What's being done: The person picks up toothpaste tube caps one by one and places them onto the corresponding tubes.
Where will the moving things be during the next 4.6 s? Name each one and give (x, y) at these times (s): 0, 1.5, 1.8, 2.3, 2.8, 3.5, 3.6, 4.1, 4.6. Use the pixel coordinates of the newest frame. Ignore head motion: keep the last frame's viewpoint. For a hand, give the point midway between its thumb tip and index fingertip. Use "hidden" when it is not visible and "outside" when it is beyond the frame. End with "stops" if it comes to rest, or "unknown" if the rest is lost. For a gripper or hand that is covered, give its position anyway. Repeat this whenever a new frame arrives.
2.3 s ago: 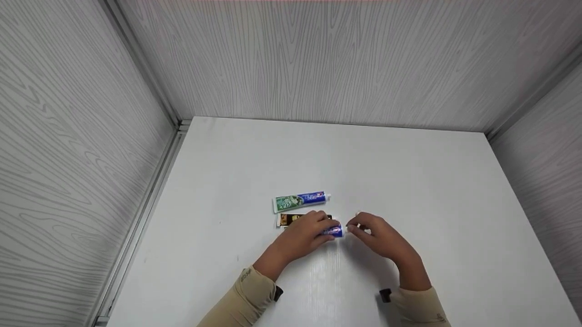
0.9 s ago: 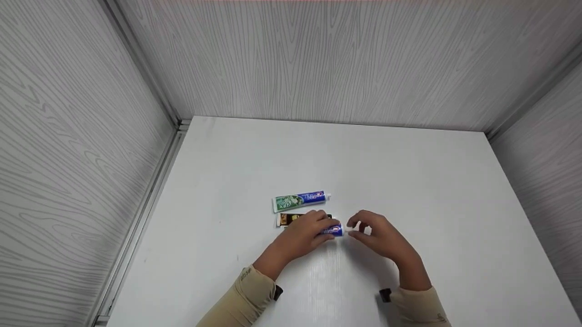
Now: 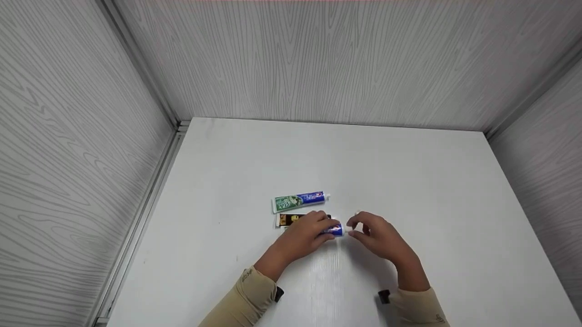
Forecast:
green and blue toothpaste tube: (299, 201) (299, 201) (299, 201) (301, 199) (301, 200) (301, 200) (302, 199) (305, 198) (315, 205)
small white toothpaste cap: (349, 229) (343, 239) stops
left hand: (333, 226) (326, 223) (320, 211) (312, 195) (310, 192) (311, 195) (312, 195) (315, 194) (325, 201)
right hand: (344, 226) (357, 215) (359, 211) (357, 209) (355, 209) (354, 210) (355, 210) (352, 205) (351, 204)

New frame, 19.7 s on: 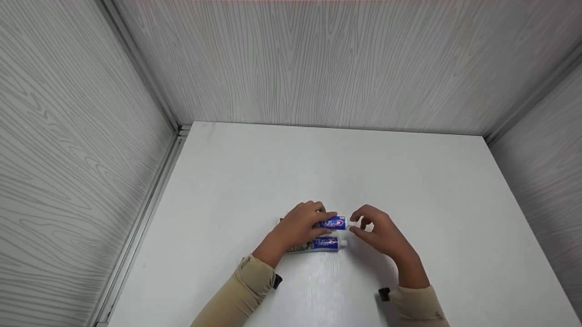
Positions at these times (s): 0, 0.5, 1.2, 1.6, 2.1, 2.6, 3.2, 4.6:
green and blue toothpaste tube: (321, 223) (320, 223) (320, 224) (321, 223) (321, 224) (320, 224) (320, 225) (302, 206)
small white toothpaste cap: (352, 223) (351, 223) (351, 223) (352, 224) (352, 225) (351, 225) (350, 227) (330, 208)
left hand: (330, 218) (330, 218) (330, 218) (330, 218) (329, 219) (329, 219) (329, 220) (310, 201)

